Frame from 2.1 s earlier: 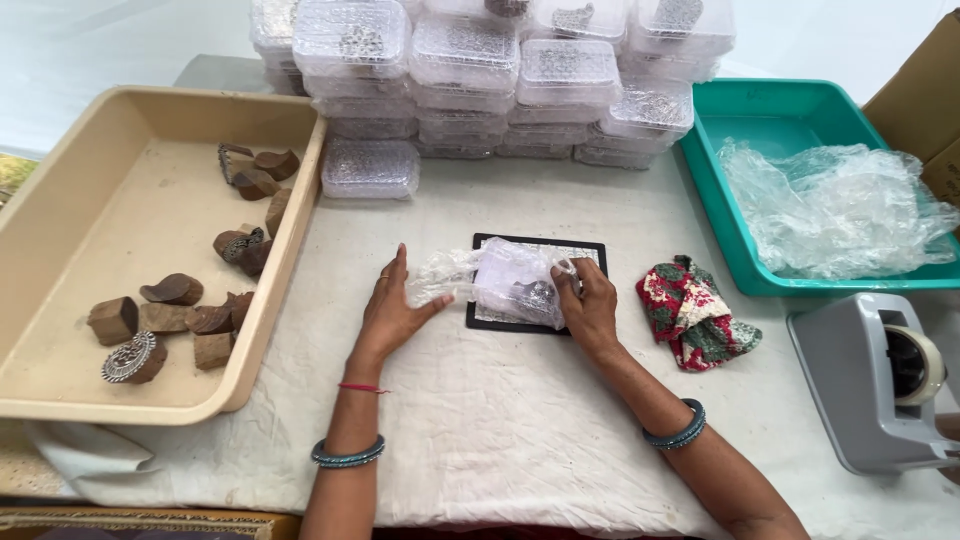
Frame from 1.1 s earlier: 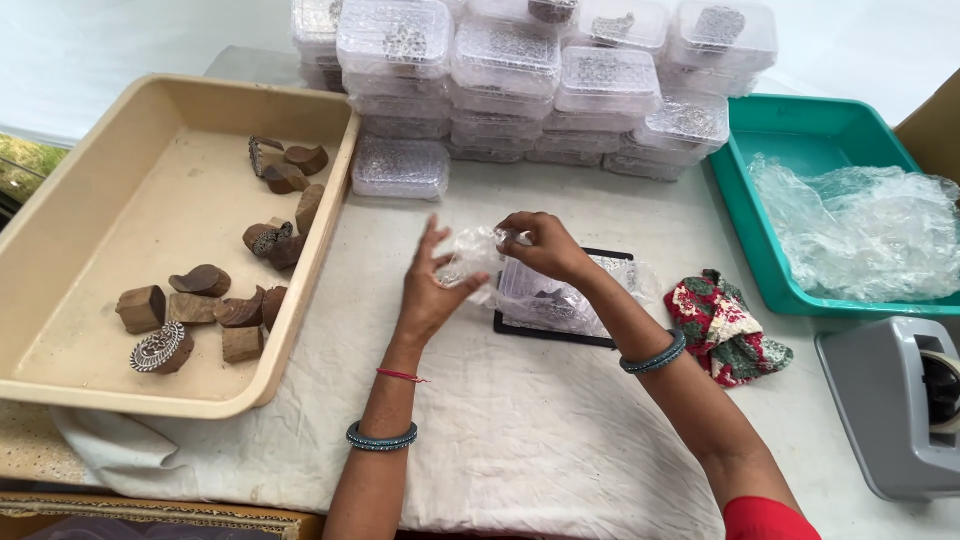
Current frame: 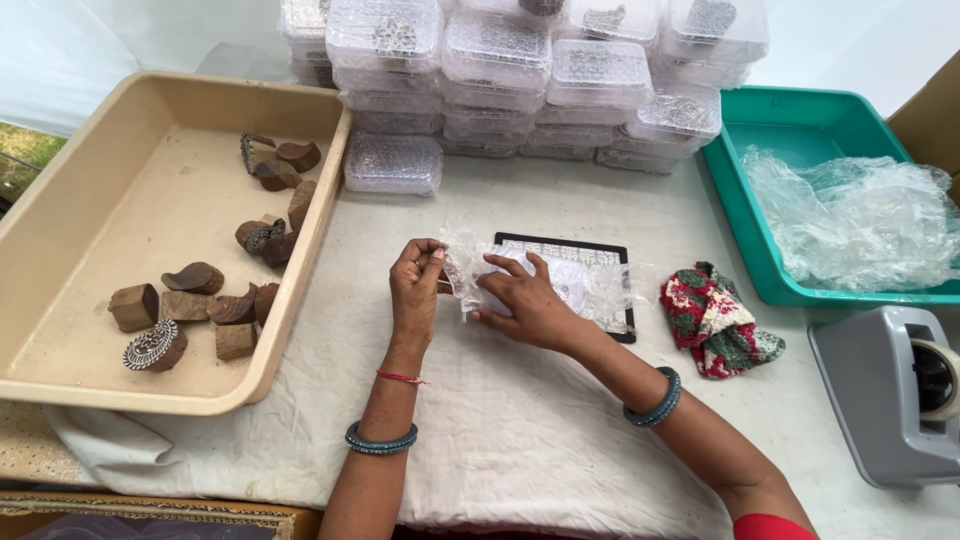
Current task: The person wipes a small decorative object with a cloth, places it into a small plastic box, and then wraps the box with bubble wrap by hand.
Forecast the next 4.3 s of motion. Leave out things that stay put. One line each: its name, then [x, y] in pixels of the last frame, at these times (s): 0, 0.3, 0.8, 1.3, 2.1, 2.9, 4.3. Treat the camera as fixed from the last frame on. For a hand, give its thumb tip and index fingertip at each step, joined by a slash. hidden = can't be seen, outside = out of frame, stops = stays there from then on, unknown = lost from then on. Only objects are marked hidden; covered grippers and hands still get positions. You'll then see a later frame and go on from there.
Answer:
bubble wrap sheet: [533, 283] [539, 285] [535, 279] [524, 283] [523, 278] [546, 284] [554, 292]
left hand: [440, 249]/[444, 249] [460, 255]/[469, 243] [450, 248]/[472, 242] [454, 273]/[435, 213] [454, 251]/[453, 243] [495, 301]/[506, 252] [473, 284]/[474, 261]
right hand: [476, 319]/[481, 290] [473, 312]/[486, 290] [516, 268]/[510, 236] [478, 328]/[489, 260] [491, 274]/[509, 265] [525, 259]/[541, 233] [550, 301]/[530, 269]

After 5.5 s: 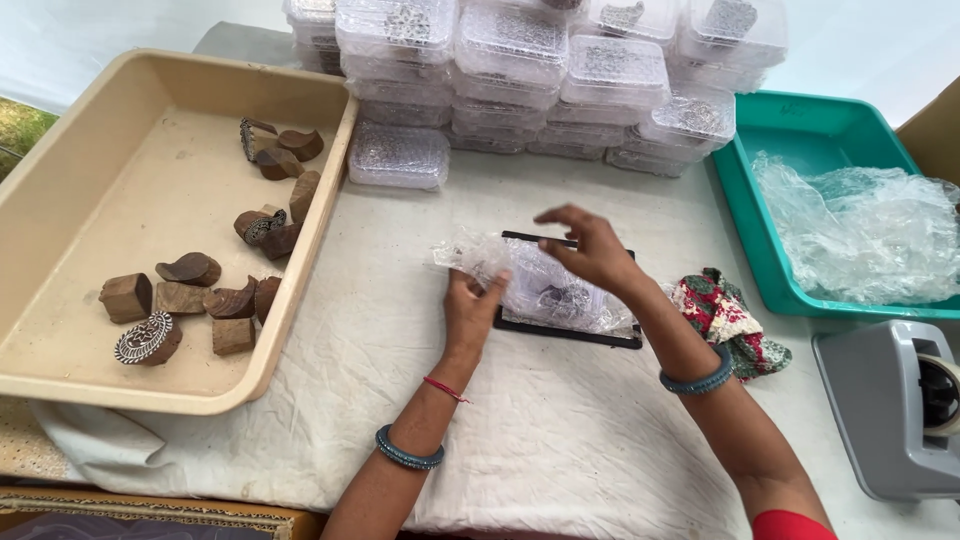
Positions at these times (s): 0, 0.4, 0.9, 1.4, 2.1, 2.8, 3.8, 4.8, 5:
bubble wrap sheet: [538, 285] [534, 283] [520, 268] [524, 274] [538, 274] stops
left hand: [511, 278]/[480, 253] [456, 275]/[451, 255] [456, 270]/[458, 256] [471, 254]/[460, 248] [453, 239]/[440, 230] [464, 246]/[460, 231] [474, 254]/[470, 235] [504, 266]/[445, 207] [466, 240]/[445, 226]
right hand: [540, 245]/[536, 224] [512, 265]/[507, 233] [528, 217]/[525, 217] [504, 249]/[512, 230] [496, 259]/[509, 257] [494, 259]/[507, 249] [524, 241]/[530, 214] [496, 244]/[506, 236] [501, 259]/[495, 238]

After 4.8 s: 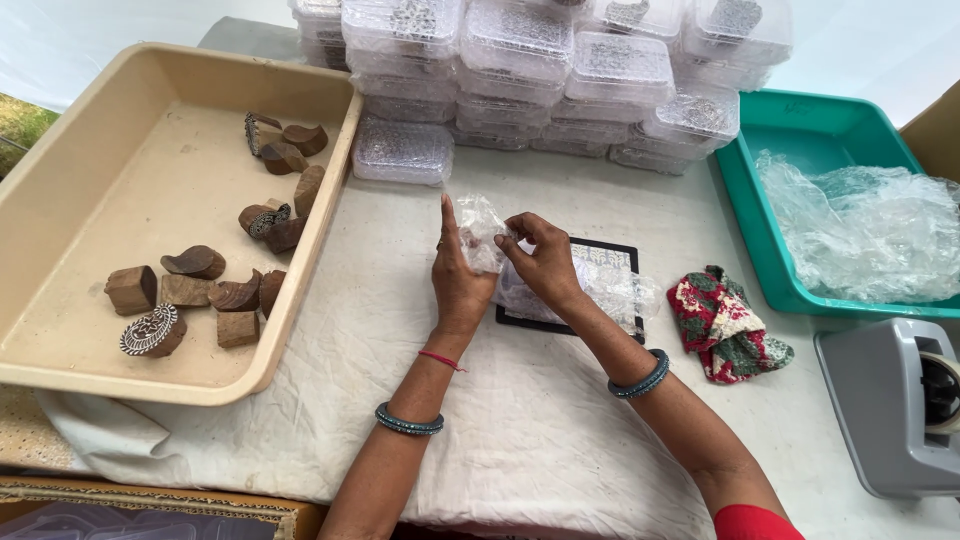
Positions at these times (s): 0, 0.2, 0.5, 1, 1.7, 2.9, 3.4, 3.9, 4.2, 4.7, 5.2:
bubble wrap sheet: [537, 274] [537, 275] [538, 276] [542, 275] [540, 278] [564, 280] [554, 279] [556, 279] [556, 279] stops
left hand: [504, 261]/[446, 201] [466, 235]/[446, 220] [452, 236]/[449, 225] [447, 234]/[449, 226] [469, 251]/[432, 204] [502, 254]/[484, 203] [573, 310]/[538, 249] [559, 310]/[534, 252] [453, 253]/[453, 232] [514, 287]/[488, 249] [511, 290]/[501, 254]
right hand: [496, 239]/[506, 230] [501, 254]/[495, 232] [499, 271]/[489, 246] [481, 290]/[485, 261] [533, 281]/[534, 246] [511, 290]/[525, 286] [562, 268]/[558, 257] [543, 273]/[541, 259] [539, 284]/[539, 268] [538, 286]/[539, 268] [529, 297]/[533, 272]

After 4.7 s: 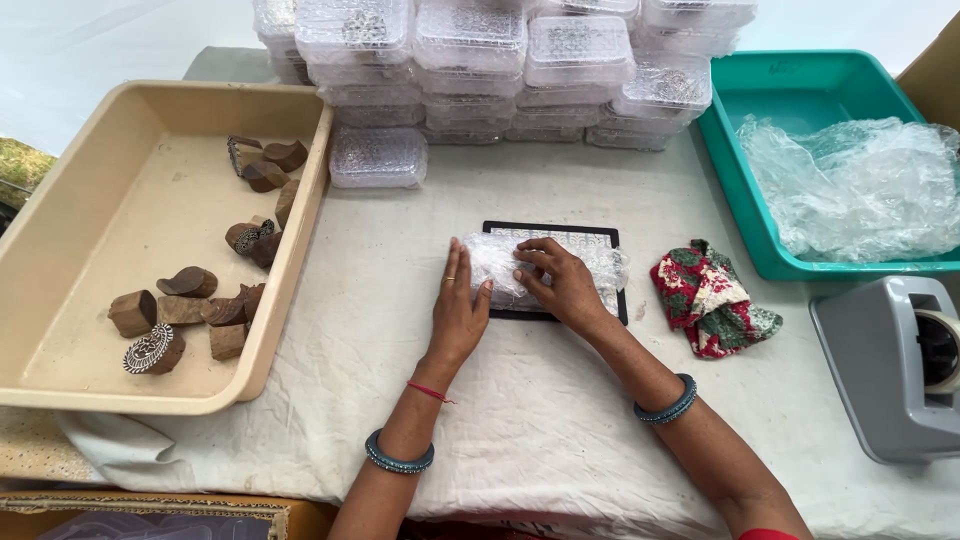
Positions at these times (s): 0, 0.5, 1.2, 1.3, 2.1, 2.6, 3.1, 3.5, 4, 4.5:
left hand: [490, 280]/[464, 245] [488, 283]/[476, 249] [490, 285]/[495, 249] [497, 287]/[496, 248] [510, 300]/[507, 255] [526, 305]/[505, 258] [542, 283]/[507, 267] stops
right hand: [514, 276]/[515, 259] [506, 288]/[509, 263] [540, 275]/[513, 267] [553, 285]/[517, 270] [623, 244]/[620, 222] [560, 301]/[556, 268] [540, 269]/[551, 244] [582, 267]/[600, 229] [590, 267]/[591, 248] [568, 282]/[586, 264]

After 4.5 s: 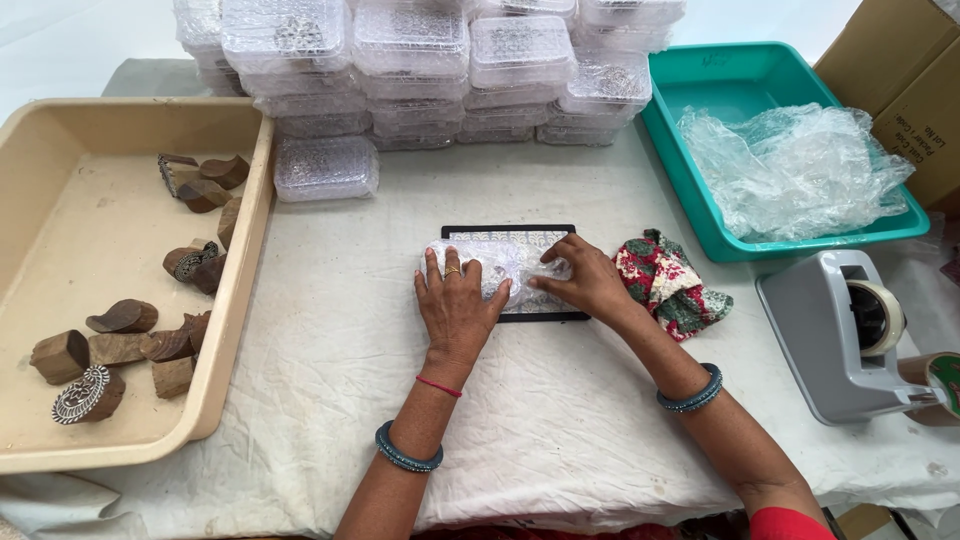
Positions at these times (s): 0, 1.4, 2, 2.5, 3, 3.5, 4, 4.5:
small clear plastic box: [474, 273] [506, 276] stops
bubble wrap sheet: [489, 272] [508, 274] stops
left hand: [507, 284]/[472, 275] [528, 302]/[496, 256] [523, 304]/[502, 268] [526, 303]/[495, 244] [525, 310]/[511, 264] [525, 303]/[502, 274] [541, 319]/[499, 268] [545, 319]/[512, 272]
right hand: [532, 284]/[549, 265] [546, 275]/[531, 250] [567, 262]/[557, 251] [528, 283]/[522, 259] [515, 283]/[509, 258] [532, 272]/[516, 249] [513, 281]/[501, 260] [520, 279]/[491, 263]

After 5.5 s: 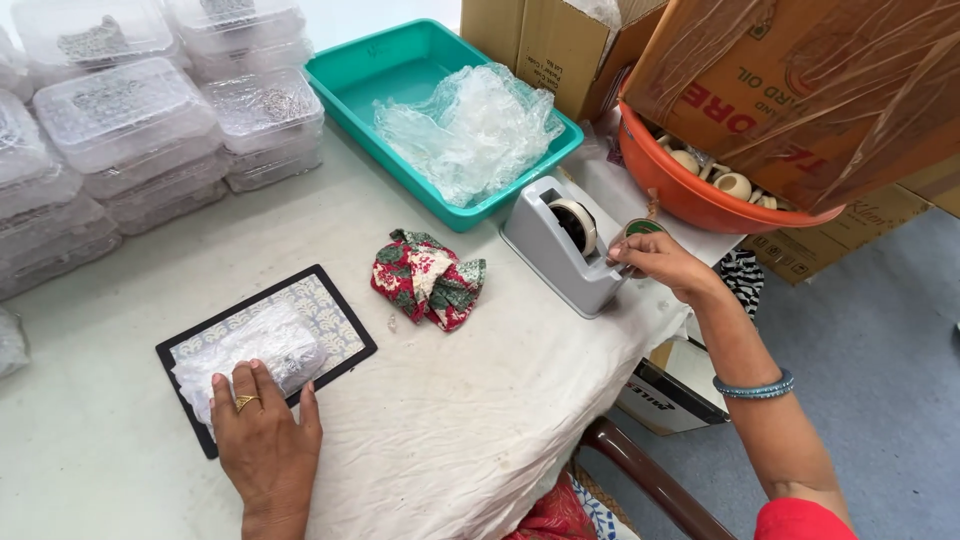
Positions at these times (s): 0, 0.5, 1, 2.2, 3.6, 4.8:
strip of clear tape: [614, 261] [634, 250] [638, 277] [127, 451] [219, 367] [245, 351]
left hand: [309, 389]/[253, 364] [308, 389]/[255, 365] [303, 391]/[254, 367] [288, 386]/[241, 354] [305, 382]/[265, 357] [294, 387]/[269, 359]
right hand: [612, 251]/[611, 260] [645, 248]/[639, 250] [640, 280]/[648, 299] [104, 469]/[129, 450] [210, 375]/[239, 337] [253, 350]/[279, 316]

